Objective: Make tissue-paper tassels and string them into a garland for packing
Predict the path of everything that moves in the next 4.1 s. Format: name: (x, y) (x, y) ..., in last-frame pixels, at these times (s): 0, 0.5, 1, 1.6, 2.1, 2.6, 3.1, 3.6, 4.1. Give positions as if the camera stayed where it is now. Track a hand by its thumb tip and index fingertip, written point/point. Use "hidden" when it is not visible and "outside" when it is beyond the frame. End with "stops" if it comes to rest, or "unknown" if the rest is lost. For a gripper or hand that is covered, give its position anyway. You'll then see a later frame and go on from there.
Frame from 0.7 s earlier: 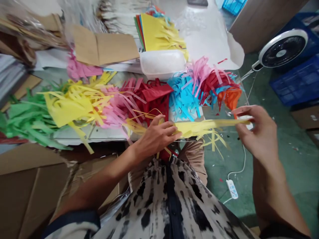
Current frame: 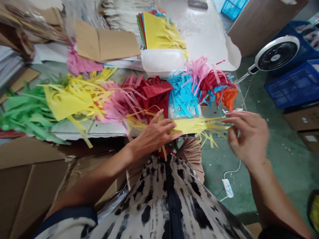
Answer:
yellow fringed tissue-paper sheet (tassel): (183, 125) (171, 127) (181, 129) (177, 128) (175, 127) (179, 126) (179, 127) stops
left hand: (170, 135)/(183, 134) (144, 135)/(151, 135) (178, 137)/(181, 134) (172, 135)/(177, 134) (164, 125)/(159, 129) (170, 131)/(178, 127) (166, 135)/(175, 132) (163, 129)/(166, 127) (169, 127)/(165, 129)
right hand: (224, 130)/(213, 125) (189, 138)/(183, 132) (190, 137)/(186, 135) (186, 135)/(182, 133) (187, 126)/(190, 129) (187, 129)/(183, 126) (197, 135)/(191, 129) (188, 130)/(185, 129) (188, 127)/(188, 128)

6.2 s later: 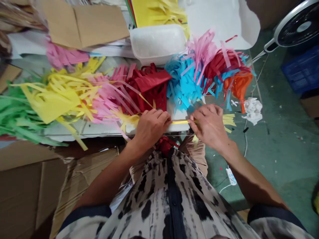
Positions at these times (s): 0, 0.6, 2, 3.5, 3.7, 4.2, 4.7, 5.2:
yellow fringed tissue-paper sheet (tassel): (179, 122) (179, 129) (157, 149) (133, 132) (141, 132) (139, 138) (132, 133) (127, 136)
left hand: (170, 121)/(167, 121) (168, 137)/(176, 132) (170, 138)/(166, 139) (138, 122)/(140, 122) (145, 129)/(146, 129) (144, 130)/(145, 131) (134, 128)/(138, 130) (129, 129)/(133, 130)
right hand: (191, 120)/(192, 121) (185, 135)/(179, 129) (168, 130)/(167, 134) (142, 110)/(142, 107) (148, 124)/(148, 125) (160, 36)/(162, 40) (149, 54)/(151, 54) (146, 52)/(146, 47)

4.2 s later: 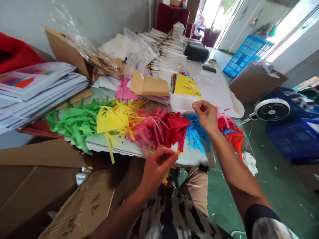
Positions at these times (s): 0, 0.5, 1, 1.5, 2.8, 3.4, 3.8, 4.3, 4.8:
yellow fringed tissue-paper sheet (tassel): (173, 161) (169, 157) (169, 157) (174, 156) (178, 163) (181, 165) (181, 165) (188, 170) (186, 166)
left hand: (180, 155)/(176, 157) (173, 153)/(170, 155) (172, 152)/(170, 154) (179, 155)/(176, 156) (185, 162)/(185, 163) (188, 161)/(187, 163) (190, 163)/(184, 159) (195, 169)/(192, 177) (194, 166)/(189, 175)
right hand: (194, 105)/(193, 105) (178, 106)/(179, 106) (182, 108)/(181, 105) (178, 152)/(179, 147) (188, 160)/(189, 161) (191, 163)/(193, 163) (192, 162)/(195, 162) (194, 166)/(196, 172) (201, 156)/(197, 161)

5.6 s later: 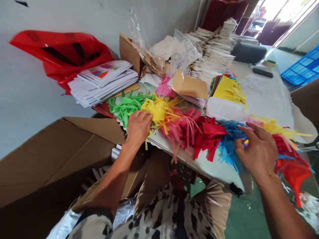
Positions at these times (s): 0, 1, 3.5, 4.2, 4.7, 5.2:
yellow fringed tissue-paper sheet (tassel): (156, 110) (156, 111) hidden (269, 157) (243, 163) (261, 227)
stack of yellow fringed tissue sheets: (159, 112) (154, 113) (153, 106) stops
left hand: (151, 121)/(154, 119) (141, 112)/(143, 114) (154, 96)/(154, 90) (154, 124)/(153, 118) (248, 163)/(248, 141) outside/(251, 214)
right hand: (238, 138)/(236, 126) (167, 117)/(166, 116) unknown

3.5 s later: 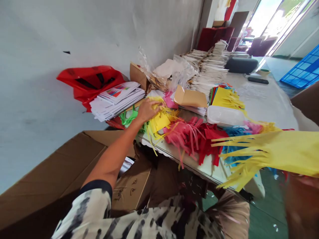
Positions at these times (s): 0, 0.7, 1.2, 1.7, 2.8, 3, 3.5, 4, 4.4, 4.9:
yellow fringed tissue-paper sheet (tassel): hidden (264, 153) (242, 159) (263, 217) (236, 181) (235, 180) (233, 177) (232, 177) (239, 180) (240, 180)
left hand: (159, 108)/(159, 103) (160, 132)/(160, 127) (242, 157)/(240, 138) (283, 227)/(253, 204) (231, 194)/(238, 188) (220, 181)/(227, 180) (221, 171)/(217, 173) (219, 170)/(216, 171) (230, 183)/(244, 186) (225, 184)/(236, 188)

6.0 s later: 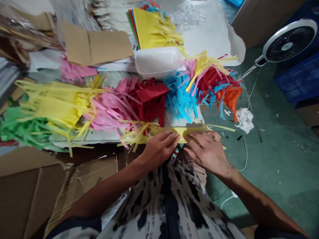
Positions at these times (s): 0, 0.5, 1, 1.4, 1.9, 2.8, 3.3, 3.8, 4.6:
yellow fringed tissue-paper sheet (tassel): (180, 134) (179, 134) (177, 133) (184, 134) (174, 134) (185, 132) (179, 132) (178, 132) (186, 133)
left hand: (176, 144)/(182, 138) (168, 134)/(165, 137) (165, 132)/(162, 134) (179, 139)/(181, 138) (154, 137)/(159, 137) (180, 136)/(180, 134) (168, 134)/(166, 135) (166, 130)/(162, 131) (176, 135)/(177, 134)
right hand: (187, 145)/(185, 137) (194, 136)/(194, 137) (190, 131)/(194, 133) (211, 135)/(202, 127) (197, 141)/(193, 137) (190, 134)/(191, 134) (194, 134)/(195, 135) (193, 133)/(194, 133) (200, 139)/(195, 136)

